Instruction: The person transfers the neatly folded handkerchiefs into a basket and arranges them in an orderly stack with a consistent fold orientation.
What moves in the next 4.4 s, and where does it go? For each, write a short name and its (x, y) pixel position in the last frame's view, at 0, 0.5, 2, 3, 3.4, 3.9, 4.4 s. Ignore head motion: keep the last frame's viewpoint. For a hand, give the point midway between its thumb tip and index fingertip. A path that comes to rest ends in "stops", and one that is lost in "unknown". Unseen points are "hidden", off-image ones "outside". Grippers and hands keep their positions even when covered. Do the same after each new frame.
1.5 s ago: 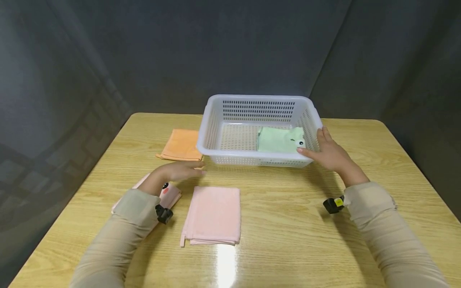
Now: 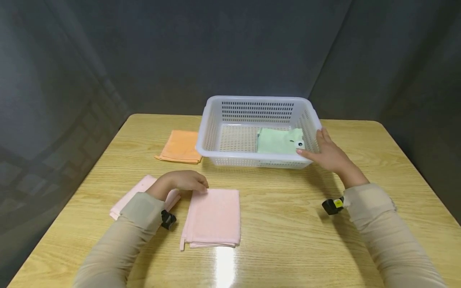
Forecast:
folded pink handkerchief with a hanging loop: (213, 217) (215, 221) (214, 208) (218, 200) (220, 196) (222, 194) (222, 192)
left hand: (208, 192) (203, 198) (208, 185) (212, 175) (213, 173) stops

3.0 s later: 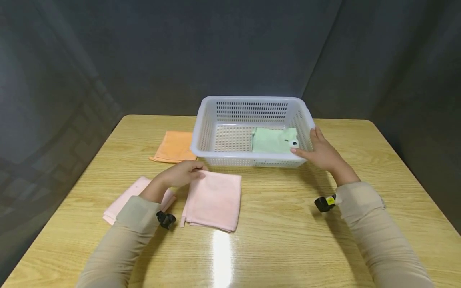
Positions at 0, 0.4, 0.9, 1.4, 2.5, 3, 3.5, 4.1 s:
folded pink handkerchief with a hanging loop: (214, 200) (215, 197) (217, 194) (217, 192) (223, 179) (226, 172) (225, 162) (225, 149)
left hand: (207, 176) (208, 173) (209, 171) (209, 170) (212, 159) (213, 150) (209, 141) (209, 130)

